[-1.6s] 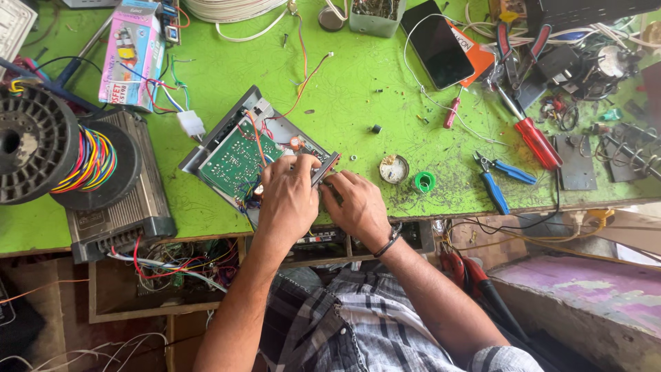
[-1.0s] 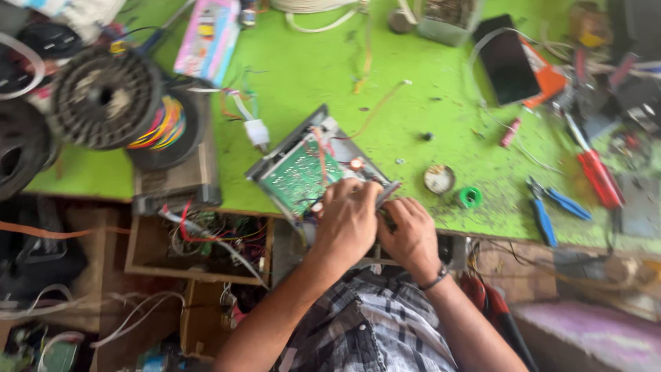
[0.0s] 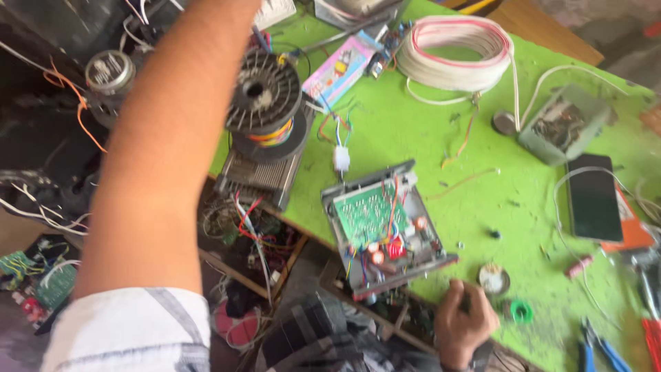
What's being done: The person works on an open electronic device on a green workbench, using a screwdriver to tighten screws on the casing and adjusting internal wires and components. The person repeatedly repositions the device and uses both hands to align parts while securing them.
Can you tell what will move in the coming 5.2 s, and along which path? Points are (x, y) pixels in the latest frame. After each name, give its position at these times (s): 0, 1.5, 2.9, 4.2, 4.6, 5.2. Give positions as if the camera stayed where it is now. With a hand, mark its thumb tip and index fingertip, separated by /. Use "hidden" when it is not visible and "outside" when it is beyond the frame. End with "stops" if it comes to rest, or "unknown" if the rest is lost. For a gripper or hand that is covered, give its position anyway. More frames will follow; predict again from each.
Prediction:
open gray amplifier with green circuit board: (384, 231) (384, 231) (384, 231) (372, 217) stops
right hand: (455, 280)/(456, 283) (459, 267)/(457, 270) outside outside outside outside

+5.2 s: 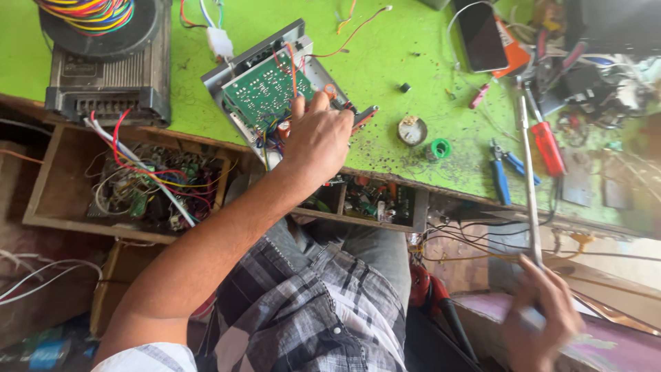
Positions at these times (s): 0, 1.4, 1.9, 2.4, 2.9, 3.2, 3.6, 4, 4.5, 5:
open gray amplifier with green circuit board: (284, 101) (294, 107) stops
T-handle socket wrench with blue grip: (531, 191) (514, 125) stops
small black knob: (405, 88) (405, 88) (405, 88) (419, 88) (373, 154) (370, 154) (375, 172) (374, 171) (391, 154) hidden
left hand: (344, 132)/(343, 131) (238, 78)/(231, 75) (231, 79)/(225, 78) (228, 76)/(223, 76) (225, 77)/(221, 76) (226, 78)/(222, 78) (225, 78)/(221, 78) (230, 79)/(225, 77) (227, 78)/(223, 80) (230, 72)/(223, 68)
right hand: (527, 284)/(528, 263) (477, 221)/(538, 173) (484, 139)/(487, 124) (415, 101)/(414, 94) (360, 146)/(366, 150) (362, 151)/(368, 148) (374, 178)/(383, 166) (372, 179)/(378, 163) (391, 164)/(397, 148) (380, 168)/(387, 155)

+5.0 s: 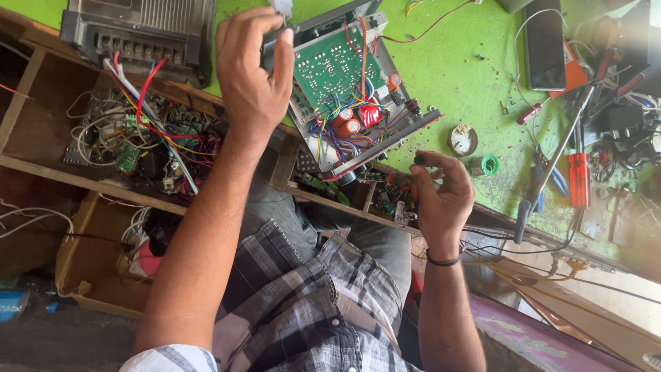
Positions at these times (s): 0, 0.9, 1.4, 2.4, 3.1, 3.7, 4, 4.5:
open gray amplifier with green circuit board: (348, 91) (360, 101) (361, 103) (346, 88) (339, 78) (344, 81) (341, 73) (335, 68)
narrow black panel module with circuit board: (370, 178) hidden hidden hidden (368, 181) (385, 179) (395, 183) (409, 185)
left hand: (285, 32)/(278, 25) (298, 36)/(297, 36) (300, 39)/(298, 39) (297, 27)/(298, 20) (279, 19)/(273, 2) (288, 45)/(282, 25) (364, 143)/(369, 135) (360, 142)/(350, 143)
right hand: (414, 168)/(424, 157) (405, 161)/(417, 154) (412, 163)/(421, 160) (401, 146)/(405, 136) (366, 165)/(382, 158) (395, 178)/(394, 165) (401, 165)/(393, 155) (410, 177)/(409, 156)

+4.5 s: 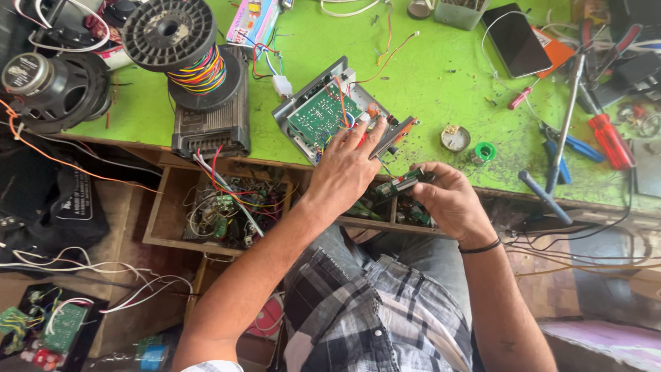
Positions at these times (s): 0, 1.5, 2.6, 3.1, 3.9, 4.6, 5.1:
narrow black panel module with circuit board: (399, 186) (381, 179) (392, 180) (396, 177) (400, 184) (395, 180) (395, 182)
left hand: (370, 168)/(363, 171) (369, 173)/(363, 173) (375, 181)/(372, 178) stops
right hand: (422, 185)/(418, 168) (393, 167)/(397, 155) (403, 173)/(407, 158) (405, 177)/(409, 160) (414, 179)/(413, 163) (408, 177)/(410, 163) (406, 177)/(408, 162)

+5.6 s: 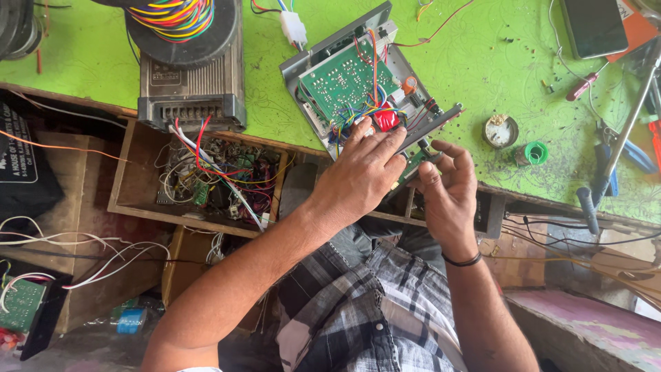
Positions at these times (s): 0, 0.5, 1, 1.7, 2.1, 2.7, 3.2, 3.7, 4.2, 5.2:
narrow black panel module with circuit board: (413, 167) (414, 162) (412, 162) (405, 169) (403, 168) (394, 174) stops
left hand: (398, 170)/(393, 162) (396, 167)/(391, 163) (396, 169)/(391, 165) (399, 163)/(397, 161) (400, 165)/(397, 164) (340, 104)/(334, 86) (337, 133)/(321, 116) (333, 113)/(324, 108) (307, 88)/(300, 80) (312, 75)/(302, 100)
right hand: (427, 165)/(434, 143) (425, 160)/(436, 136) (420, 163)/(436, 135) (425, 168)/(429, 157) (424, 165)/(427, 156) (421, 164)/(425, 151) (461, 128)/(462, 129) (461, 133)/(462, 133) (484, 143)/(479, 148) (445, 60)/(445, 45)

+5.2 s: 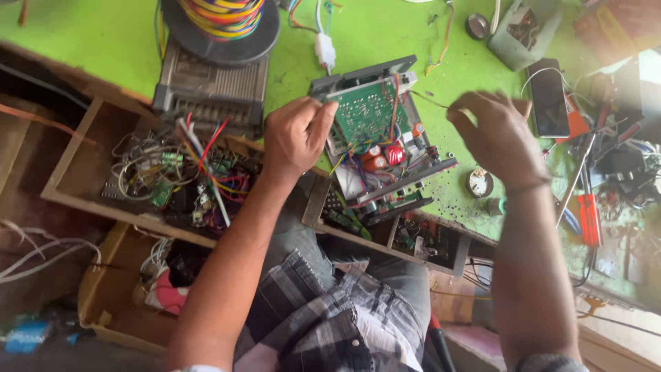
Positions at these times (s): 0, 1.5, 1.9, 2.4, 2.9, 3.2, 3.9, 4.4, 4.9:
open gray amplifier with green circuit board: (380, 134) (364, 116) (359, 113) (367, 119) stops
narrow black panel module with circuit board: (398, 210) (398, 210) (388, 197) (412, 195) (387, 206) (384, 207) (386, 201) (396, 195) (405, 193)
left hand: (331, 103)/(314, 123) (406, 169)/(416, 142) (412, 148)/(408, 137) (400, 167)/(419, 154) (398, 171)/(403, 167) (399, 172)/(404, 166) (402, 170)/(406, 163) (406, 166)/(411, 161) (409, 169)/(413, 163)
right hand: (443, 116)/(445, 104) (441, 158)/(452, 146) (406, 165)/(411, 162) (409, 171)/(409, 174) (346, 213)/(416, 178) (349, 215)/(421, 173) (347, 206)/(406, 170) (361, 198)/(409, 166) (363, 195)/(433, 164)

